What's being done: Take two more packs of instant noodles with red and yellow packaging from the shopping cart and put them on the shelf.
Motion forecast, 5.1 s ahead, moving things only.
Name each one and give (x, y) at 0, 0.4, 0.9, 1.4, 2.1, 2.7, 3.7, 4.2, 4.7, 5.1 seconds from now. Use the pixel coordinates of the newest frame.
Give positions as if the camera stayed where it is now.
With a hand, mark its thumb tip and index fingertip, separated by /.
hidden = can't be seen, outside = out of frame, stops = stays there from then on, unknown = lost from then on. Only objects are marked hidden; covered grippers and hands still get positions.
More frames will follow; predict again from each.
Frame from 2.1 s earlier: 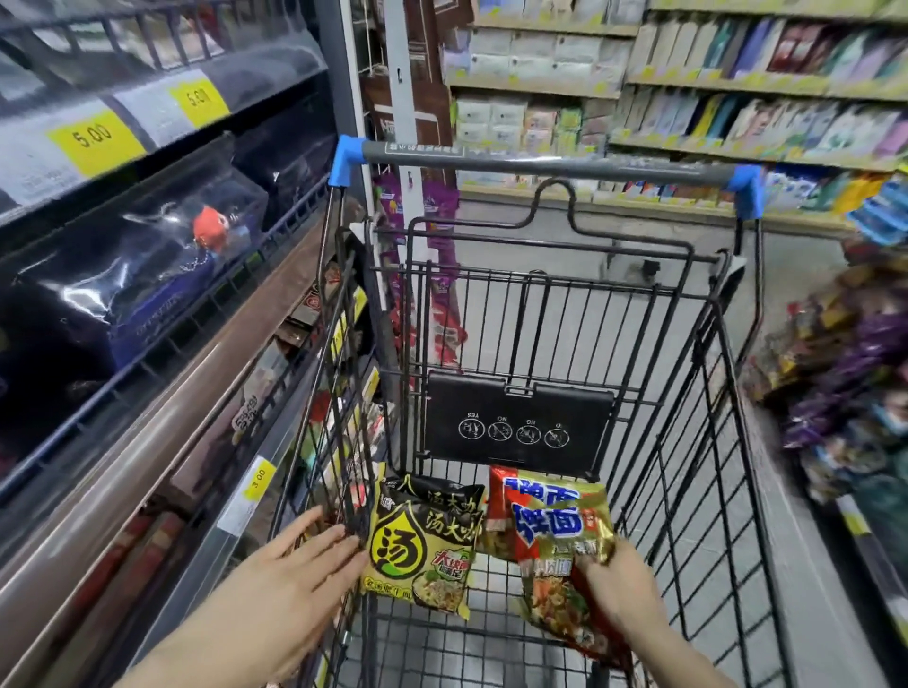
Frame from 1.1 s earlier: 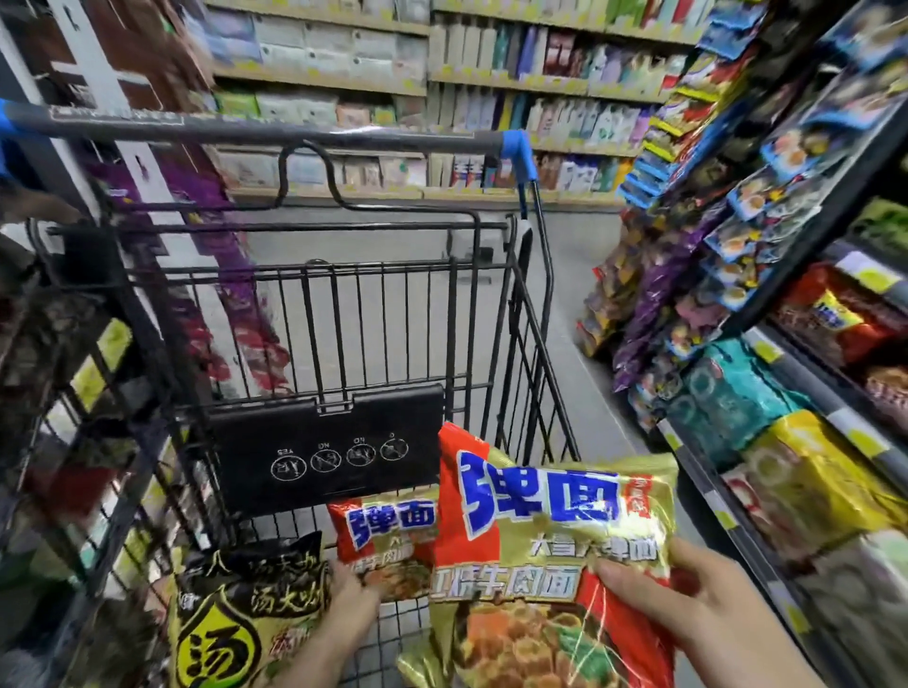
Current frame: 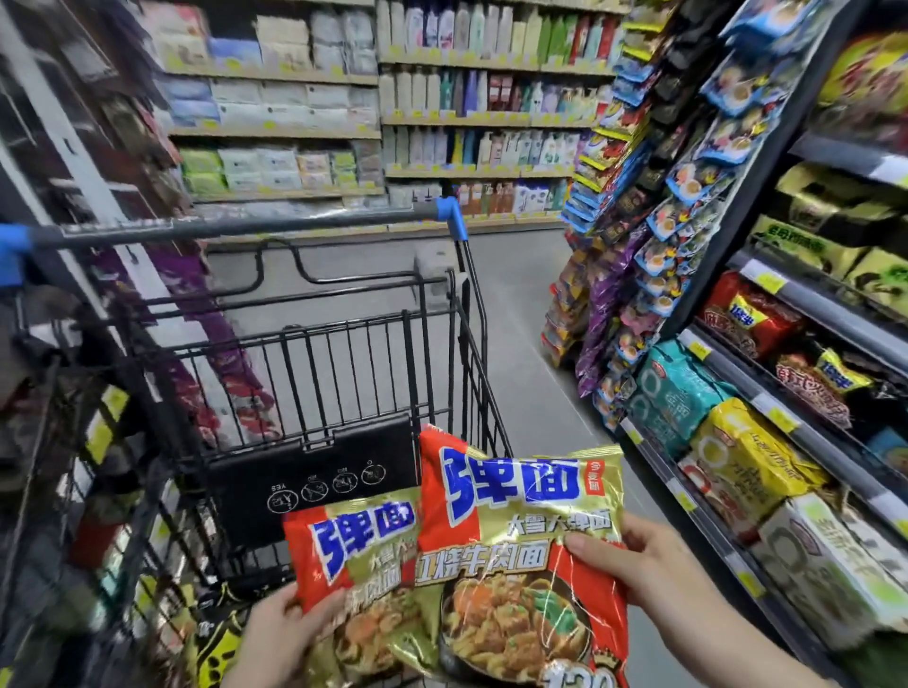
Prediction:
red and gold instant noodle pack: (521, 567) outside hidden hidden hidden hidden hidden hidden hidden hidden
red and gold instant noodle pack: (362, 589) (526, 575) hidden hidden hidden hidden hidden hidden hidden hidden
left hand: (350, 594)/(338, 576) (470, 669)/(456, 554) unknown
right hand: (558, 551)/(555, 532) outside unknown

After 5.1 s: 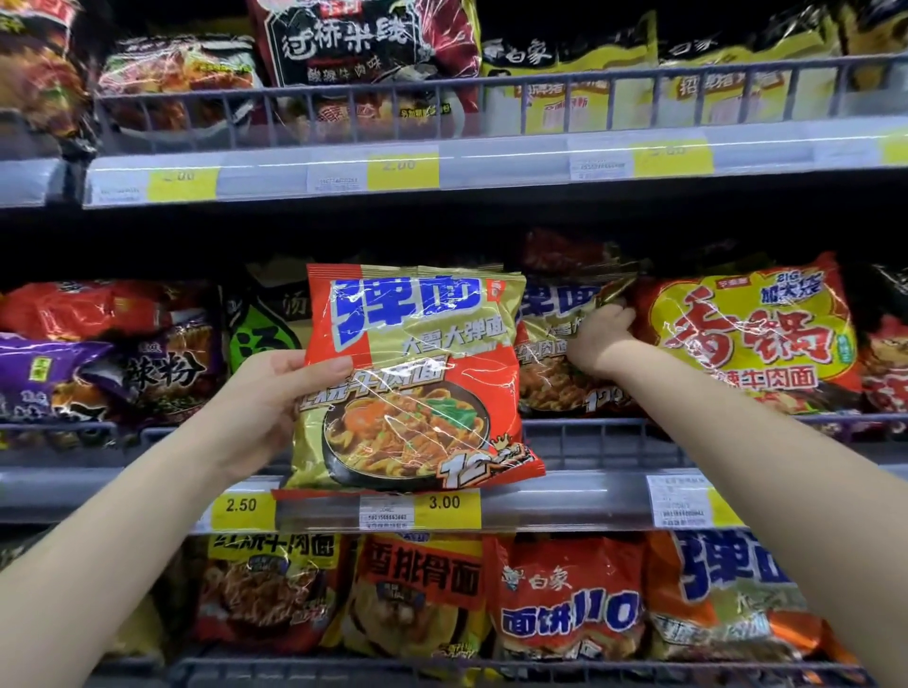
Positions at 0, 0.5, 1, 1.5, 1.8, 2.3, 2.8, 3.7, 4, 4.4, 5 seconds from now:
red and gold instant noodle pack: (565, 345) (551, 342) (571, 310) hidden hidden hidden hidden hidden hidden hidden hidden
red and gold instant noodle pack: (411, 379) (411, 380) (417, 380) (485, 349) (579, 310) (582, 323) (567, 341) (575, 347) (573, 345) (572, 342) (575, 316)
left hand: (359, 393)/(374, 382) (357, 394)/(372, 384) (360, 389)/(378, 382) (390, 337)/(427, 358) (410, 443)/(436, 366) (414, 463)/(444, 381) (414, 465)/(447, 379) (421, 457)/(444, 380) (424, 453)/(448, 382) (414, 458)/(444, 385) (413, 413)/(407, 409)
right hand: (575, 334)/(615, 310) (587, 319)/(619, 271) (515, 308)/(514, 344) (544, 339)/(555, 326) (633, 302)/(640, 289) (637, 317)/(638, 312) (609, 336)/(633, 330) (554, 405)/(537, 278) (555, 399)/(537, 283) (555, 395)/(534, 287) (494, 400)/(479, 368)

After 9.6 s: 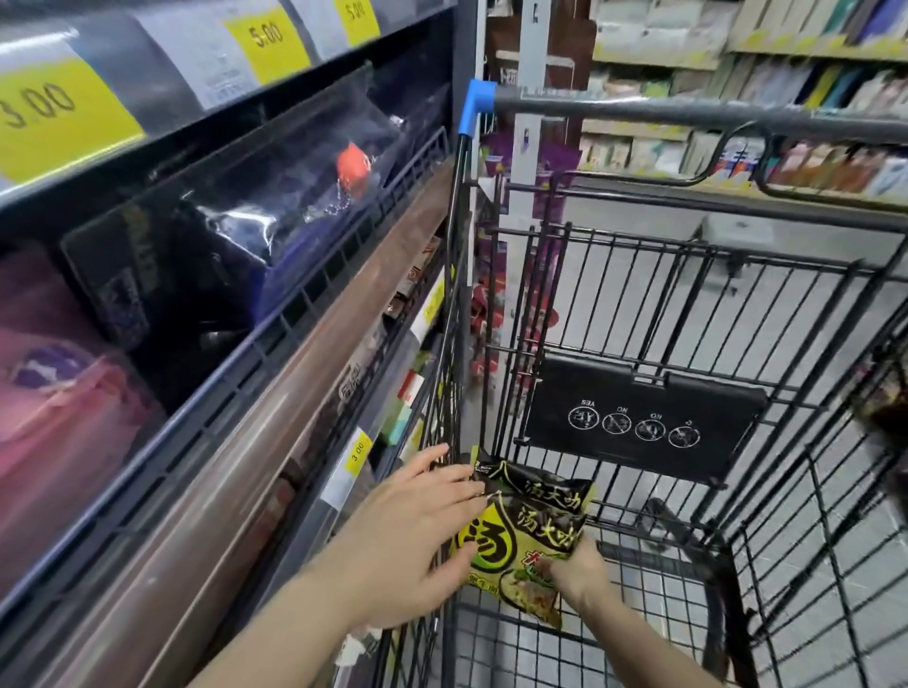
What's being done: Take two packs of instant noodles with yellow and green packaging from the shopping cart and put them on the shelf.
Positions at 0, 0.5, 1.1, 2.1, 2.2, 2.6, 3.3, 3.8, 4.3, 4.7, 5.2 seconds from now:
yellow and black instant noodle pack: (519, 549) (525, 547) (790, 556) (832, 562) (834, 569) (827, 583) outside hidden hidden hidden hidden
yellow and green instant noodle pack: (533, 479) (533, 479) (533, 479) (520, 511) (521, 512) (546, 516) (617, 492) hidden hidden hidden hidden
left hand: (479, 544)/(493, 508) (483, 546)/(488, 514) (541, 505)/(525, 452) (510, 527)/(470, 506) (511, 528)/(472, 507) (524, 523)/(495, 503) (607, 487)/(538, 443) unknown
right hand: (537, 567)/(557, 546) (544, 563)/(555, 533) (855, 561)/(855, 530) outside/(891, 536) outside/(890, 545) outside/(885, 553) outside unknown

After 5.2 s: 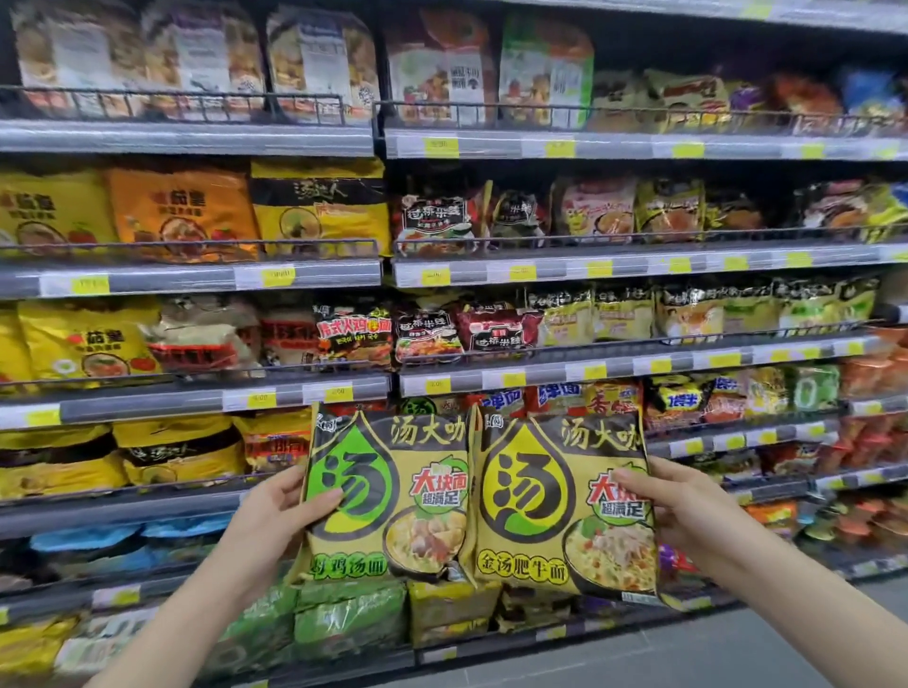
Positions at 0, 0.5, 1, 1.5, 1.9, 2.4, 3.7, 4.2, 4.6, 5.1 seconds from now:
yellow and black instant noodle pack: (563, 501) (509, 443) (482, 463) (480, 462) (457, 423) (427, 419) hidden hidden hidden hidden
yellow and green instant noodle pack: (387, 495) (382, 433) (400, 466) (399, 469) (369, 472) (366, 476) (424, 440) (434, 421) stops
left hand: (356, 501)/(347, 468) (354, 441)/(344, 422) (387, 467)/(372, 452) (388, 481)/(375, 460) (349, 483)/(345, 467) (356, 491)/(342, 469) (394, 463)/(396, 448) (407, 498)/(404, 460) stops
right hand: (610, 476)/(602, 470) (539, 421)/(536, 417) (498, 449)/(502, 438) (495, 465)/(497, 448) (473, 418)/(474, 416) (440, 413)/(449, 397) (442, 438)/(444, 431) (450, 422)/(453, 415) (445, 426)/(448, 418) (451, 426)/(458, 424)

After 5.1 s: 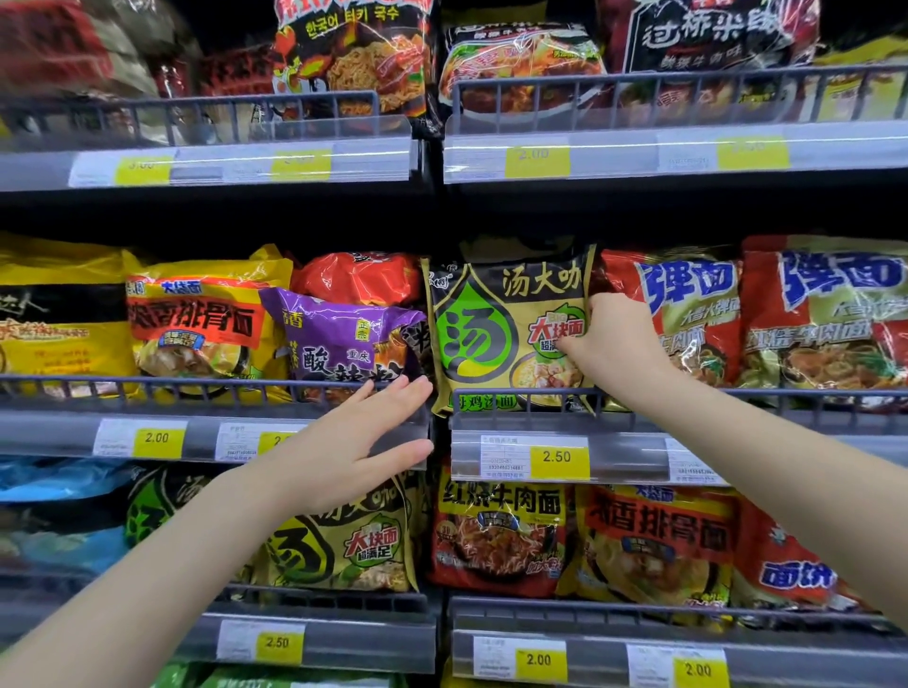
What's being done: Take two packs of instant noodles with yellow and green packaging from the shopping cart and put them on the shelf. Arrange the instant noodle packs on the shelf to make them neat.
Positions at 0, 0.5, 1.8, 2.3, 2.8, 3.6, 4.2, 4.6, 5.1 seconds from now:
pale yellow noodle pack with black top: (858, 82) (858, 82) (858, 82) (858, 82) (852, 78) (813, 131) (828, 82) stops
left hand: (430, 442)/(441, 372) (428, 444)/(437, 372) outside/(658, 175) outside outside (839, 83)/(811, 45) outside/(904, 16) outside outside
right hand: (561, 334)/(578, 329) (514, 384)/(522, 363) outside/(868, 189) outside outside outside/(864, 88) outside outside outside

